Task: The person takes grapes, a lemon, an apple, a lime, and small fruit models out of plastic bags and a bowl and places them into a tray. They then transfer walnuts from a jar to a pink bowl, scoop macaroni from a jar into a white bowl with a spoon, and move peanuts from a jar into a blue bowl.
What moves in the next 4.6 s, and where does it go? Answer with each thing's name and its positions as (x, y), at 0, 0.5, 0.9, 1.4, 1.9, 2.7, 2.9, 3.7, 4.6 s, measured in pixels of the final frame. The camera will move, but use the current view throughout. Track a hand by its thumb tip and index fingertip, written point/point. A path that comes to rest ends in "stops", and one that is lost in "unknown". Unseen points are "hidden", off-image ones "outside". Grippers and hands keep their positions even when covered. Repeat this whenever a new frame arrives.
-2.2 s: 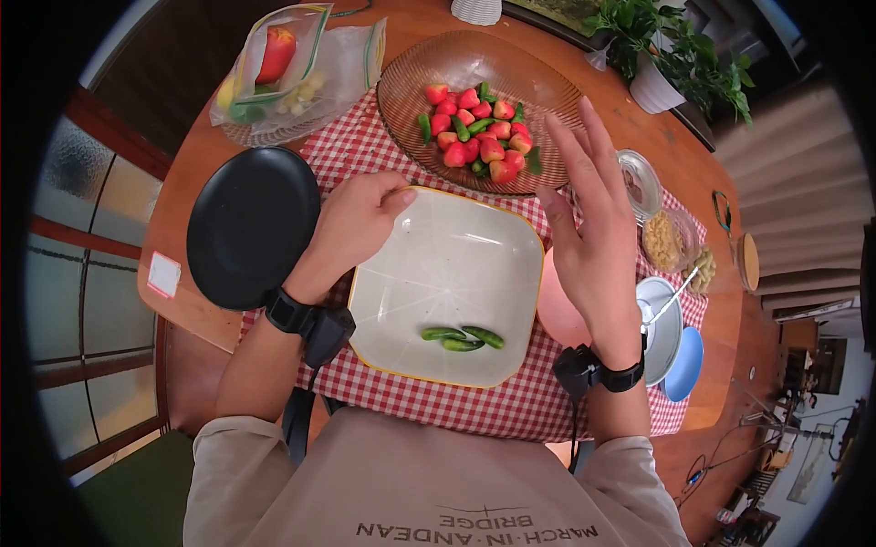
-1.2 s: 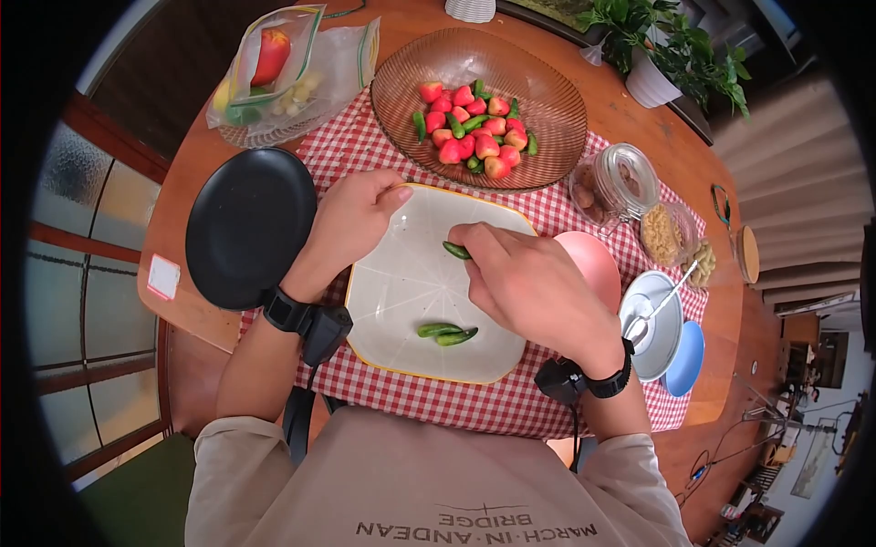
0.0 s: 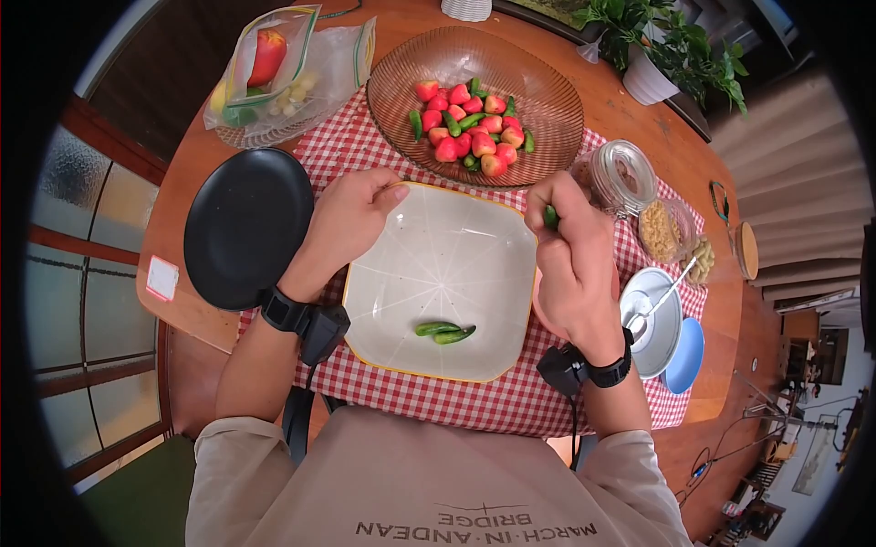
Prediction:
small green pepper: (550, 216) (531, 225) (546, 183) (725, 302) (469, 79) stops
small green pepper: (435, 327) (435, 327) (435, 327) (435, 327) (435, 327) (435, 327) (435, 327) (494, 138) (492, 175)
small green pepper: (453, 335) (453, 335) (453, 335) (453, 335) (453, 335) (453, 335) (453, 335) (453, 335) (475, 320)
left hand: (398, 192)/(394, 196) (398, 190)/(393, 196) (399, 190)/(394, 196) (403, 191)/(394, 196) (399, 191)/(391, 195) (399, 191)/(393, 196) (400, 190)/(394, 194) (400, 189)/(392, 194) (398, 180)/(390, 177)
right hand: (549, 239)/(537, 218) (535, 246)/(523, 241) (514, 193)/(529, 153) (646, 323)/(683, 289) (550, 268)/(553, 275) (497, 280)/(525, 305) (457, 291)/(472, 292) (509, 204)/(522, 147) (490, 322)/(476, 300)

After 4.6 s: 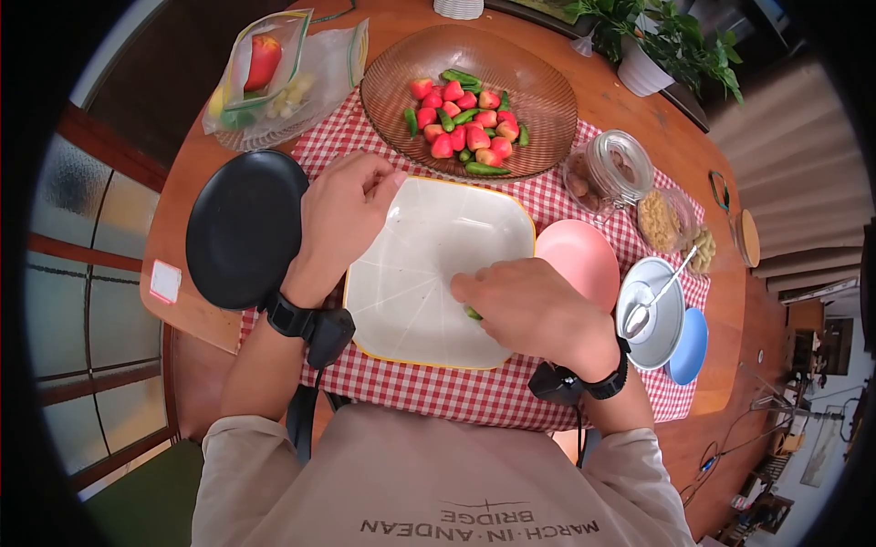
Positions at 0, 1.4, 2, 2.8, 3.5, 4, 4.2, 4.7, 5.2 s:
left hand: (394, 176)/(386, 174) (569, 135)/(531, 121) (681, 223)/(664, 281) (597, 324)/(626, 290) (572, 329)/(639, 301) (589, 255)/(601, 210) (593, 234)/(588, 196) (611, 215)/(595, 218) (647, 213)/(627, 215)
right hand: (489, 314)/(474, 293) (573, 294)/(580, 312) (710, 290)/(639, 290) (554, 308)/(543, 347) (586, 328)/(555, 341) (653, 210)/(670, 189) (643, 175)/(651, 143) (589, 160)/(591, 138) (591, 121)/(596, 125)

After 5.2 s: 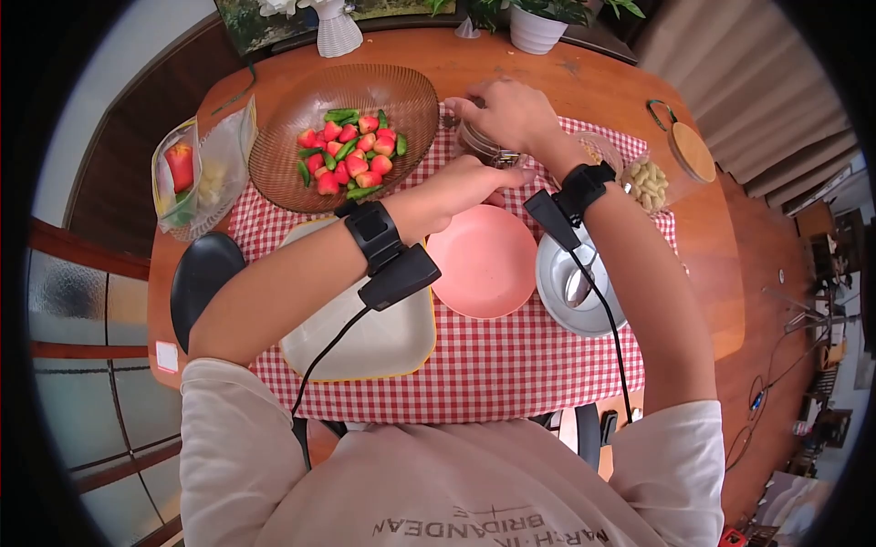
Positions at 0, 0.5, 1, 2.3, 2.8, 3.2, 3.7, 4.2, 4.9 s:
left hand: (533, 170)/(524, 180) (526, 152)/(510, 191) (502, 142)/(503, 189) (503, 143)/(493, 184) (502, 145)/(495, 176) (497, 142)/(492, 169) (499, 143)/(506, 175) (499, 140)/(499, 175) (494, 171)/(490, 173)
right hand: (448, 105)/(469, 104) (450, 99)/(468, 102) (457, 97)/(475, 102) (460, 90)/(477, 99) (460, 89)/(476, 97) (460, 91)/(476, 101) (461, 88)/(478, 100) (464, 76)/(479, 103) (452, 82)/(474, 95)

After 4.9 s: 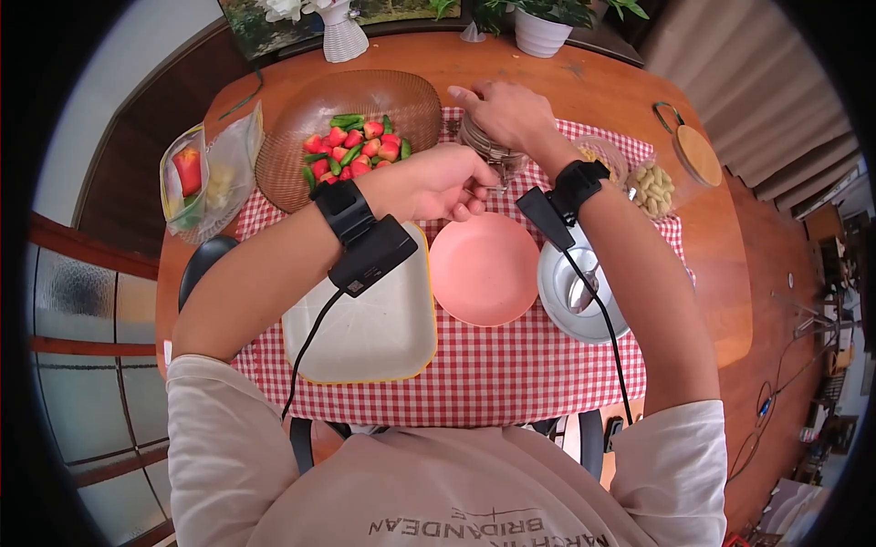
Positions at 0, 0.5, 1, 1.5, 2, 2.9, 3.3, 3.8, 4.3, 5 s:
glass jar with clip-top lid: (493, 148) (498, 142) (499, 142) (504, 140) (513, 158) (423, 226) (394, 240) (410, 238) (421, 253) (405, 244)
brown walnut: hidden hidden hidden hidden hidden hidden (517, 200) (466, 235) stops
left hand: (496, 176)/(492, 178) (494, 163)/(489, 165) (498, 137)/(488, 132) (489, 141)/(490, 132) (500, 128)/(522, 132) (397, 182)/(430, 166) (348, 212)/(388, 180) (374, 213)/(398, 180) (411, 227)/(420, 192) (368, 218)/(388, 183)
right hand: (454, 88)/(477, 100) (464, 123)/(467, 90) (498, 45)/(505, 48) (531, 82)/(522, 87) (508, 74)/(491, 90) (453, 250)/(427, 227) (496, 232)/(510, 194) (496, 226)/(485, 184) (449, 291)/(426, 269) (516, 228)/(501, 192)

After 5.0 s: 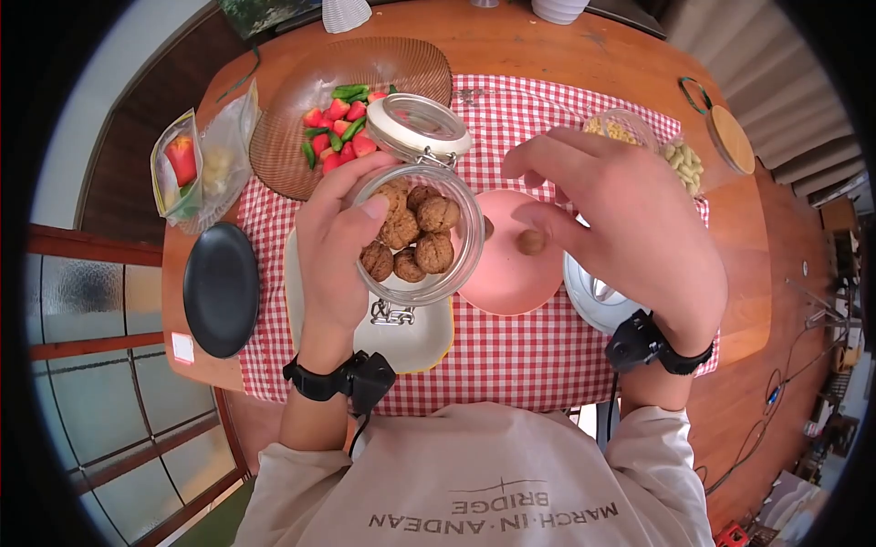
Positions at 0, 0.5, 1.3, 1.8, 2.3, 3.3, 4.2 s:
glass jar with clip-top lid: (416, 232) (435, 235) (411, 240) (410, 255) (406, 251) (386, 251) (397, 261)
brown walnut: hidden hidden hidden hidden (515, 228) (501, 286) (501, 286)
brown walnut: hidden hidden hidden hidden hidden (504, 204) (485, 235)
left hand: (372, 205)/(394, 162) (410, 197)/(425, 162) (372, 214)/(389, 173) (387, 233)/(395, 182) (376, 236)/(379, 181) (351, 236)/(361, 182) (387, 260)/(388, 195)
right hand: (544, 215)/(527, 174) (449, 262)/(441, 235) (509, 245)/(480, 208) (473, 276)/(450, 253) (547, 222)/(524, 200) (524, 233)/(485, 201) (425, 290)/(418, 279)

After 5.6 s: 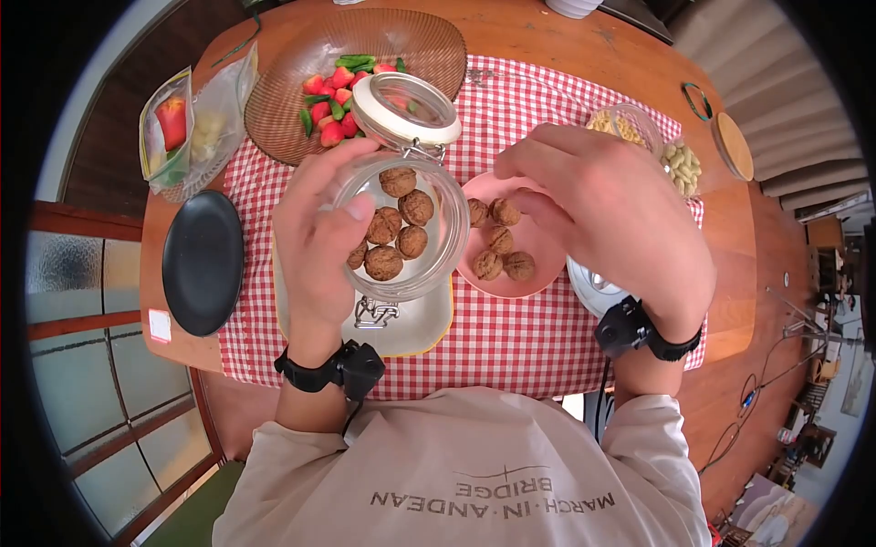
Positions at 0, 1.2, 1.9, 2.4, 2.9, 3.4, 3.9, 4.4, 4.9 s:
glass jar with clip-top lid: (394, 224) (402, 230) (410, 239) (395, 228) (406, 234) (405, 234) (394, 229) (413, 240) (398, 236)
brown walnut: hidden (503, 216) (503, 231) (504, 243) (504, 243) (504, 243) (504, 243) hidden hidden
brown walnut: hidden hidden hidden (548, 211) (543, 222) (538, 232) (535, 240) (535, 240) hidden
brown walnut: hidden hidden hidden (409, 198) (437, 197) (466, 197) (495, 198) (495, 198) hidden
brown walnut: hidden hidden hidden (414, 255) (412, 254) (411, 254) (409, 254) (438, 259) (478, 268)
left hand: (361, 203)/(374, 146) (362, 206)/(381, 151) (403, 231)/(400, 165) (357, 204)/(374, 150) (394, 217)/(398, 157) (387, 221)/(392, 160) (358, 207)/(367, 151) (412, 239)/(404, 167) (374, 214)/(380, 154)
right hand: (542, 207)/(521, 172) (542, 247)/(499, 194) (424, 277)/(412, 266) (534, 256)/(529, 204) (433, 280)/(421, 260) (420, 279)/(418, 263) (513, 206)/(515, 181) (425, 287)/(410, 271) (506, 284)/(474, 254)

